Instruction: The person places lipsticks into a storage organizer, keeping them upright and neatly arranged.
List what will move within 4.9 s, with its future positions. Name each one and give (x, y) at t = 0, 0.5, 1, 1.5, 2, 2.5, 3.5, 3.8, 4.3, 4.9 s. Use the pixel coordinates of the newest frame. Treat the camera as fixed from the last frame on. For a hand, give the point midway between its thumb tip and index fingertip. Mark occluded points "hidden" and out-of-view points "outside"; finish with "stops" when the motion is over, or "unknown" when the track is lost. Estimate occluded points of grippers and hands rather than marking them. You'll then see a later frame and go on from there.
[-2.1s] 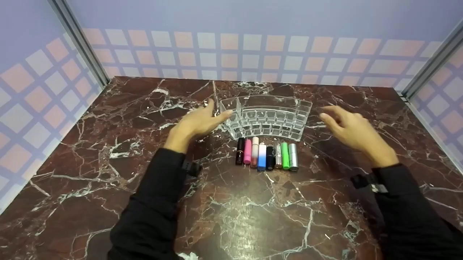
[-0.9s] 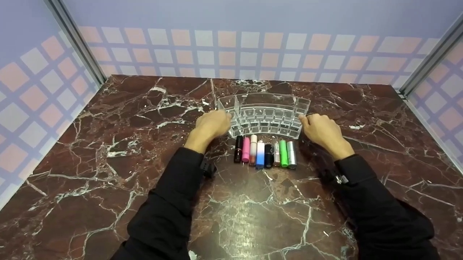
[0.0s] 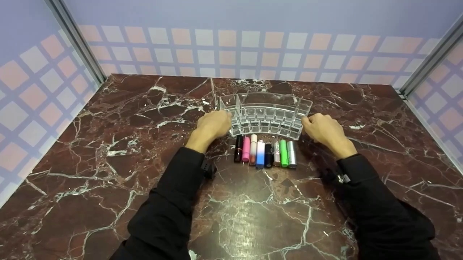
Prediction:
right hand: (306, 121) (304, 124) (302, 124) (299, 123) (291, 137) (290, 145) (297, 149) (299, 149) (300, 147) (302, 146)

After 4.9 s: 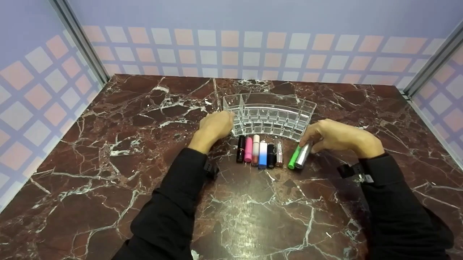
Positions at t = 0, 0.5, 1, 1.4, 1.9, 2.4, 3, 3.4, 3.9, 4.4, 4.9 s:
silver lipstick: (303, 155) (302, 155) (300, 154) (299, 154) (299, 154) (297, 150) (291, 139) (282, 122) (277, 113) (273, 115) (273, 111)
left hand: (228, 117) (229, 118) (229, 118) (228, 118) (228, 117) (228, 117) (230, 115) (249, 105) (263, 116) (259, 115) (259, 113)
right hand: (305, 147) (303, 147) (301, 148) (301, 148) (301, 147) (299, 143) (293, 135) (286, 121) (282, 112) (279, 113) (281, 108)

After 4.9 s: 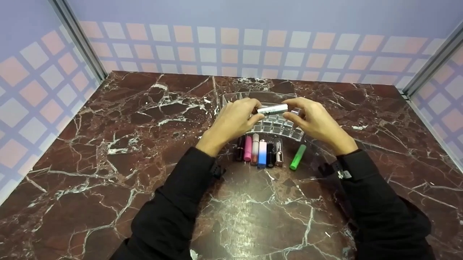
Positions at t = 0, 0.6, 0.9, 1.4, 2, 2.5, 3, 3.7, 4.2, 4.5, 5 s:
silver lipstick: (273, 110) (276, 113) (278, 112) (279, 113) (280, 115) (279, 117) (278, 120) (277, 121) (279, 119) (287, 110) (305, 103)
left hand: (258, 112) (264, 123) (267, 126) (269, 129) (270, 133) (269, 134) (270, 137) (269, 138) (270, 135) (257, 114) (237, 114)
right hand: (281, 107) (280, 105) (282, 103) (281, 103) (279, 104) (278, 105) (276, 107) (275, 108) (277, 105) (288, 96) (305, 91)

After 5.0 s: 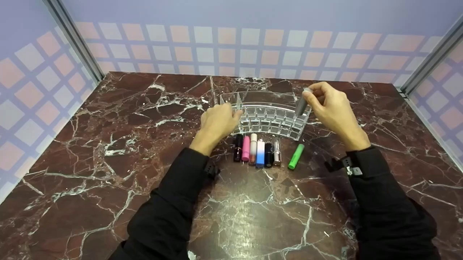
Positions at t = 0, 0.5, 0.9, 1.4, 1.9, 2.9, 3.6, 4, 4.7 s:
silver lipstick: (302, 103) (304, 108) (304, 108) (303, 109) (301, 116) stops
left hand: (234, 114) (230, 114) (228, 114) stops
right hand: (302, 90) (303, 97) (303, 97) (302, 98) (300, 106) (302, 108) (305, 124) (299, 129) (297, 130)

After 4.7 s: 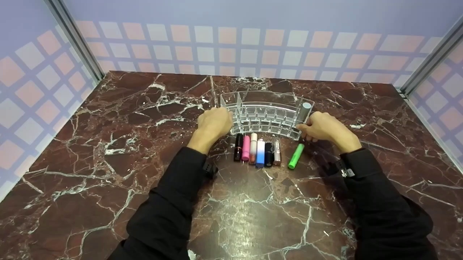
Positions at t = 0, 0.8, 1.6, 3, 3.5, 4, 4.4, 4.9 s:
black lipstick with gold band: (239, 147) (239, 147) (237, 149) (231, 151) (229, 151) (231, 149) (237, 147) (245, 139)
left hand: (226, 116) (236, 128) (234, 133) (225, 137) (225, 139) (227, 137) (229, 137) (234, 131)

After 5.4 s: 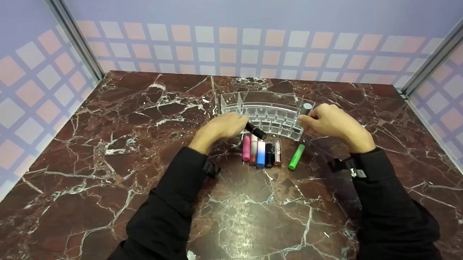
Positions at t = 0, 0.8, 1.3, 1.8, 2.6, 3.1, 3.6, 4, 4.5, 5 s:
black lipstick with gold band: (255, 130) (263, 122) (266, 120) (269, 121) (267, 125) (267, 126) (266, 126) (265, 126) (260, 113) (248, 100)
left hand: (249, 121) (255, 109) (261, 108) (266, 109) (268, 109) (268, 109) (267, 108) (265, 109) (259, 96) (247, 85)
right hand: (300, 123) (270, 130) (271, 133) (272, 133) (269, 139) (269, 142) (266, 142) (267, 142) (268, 136) (285, 131)

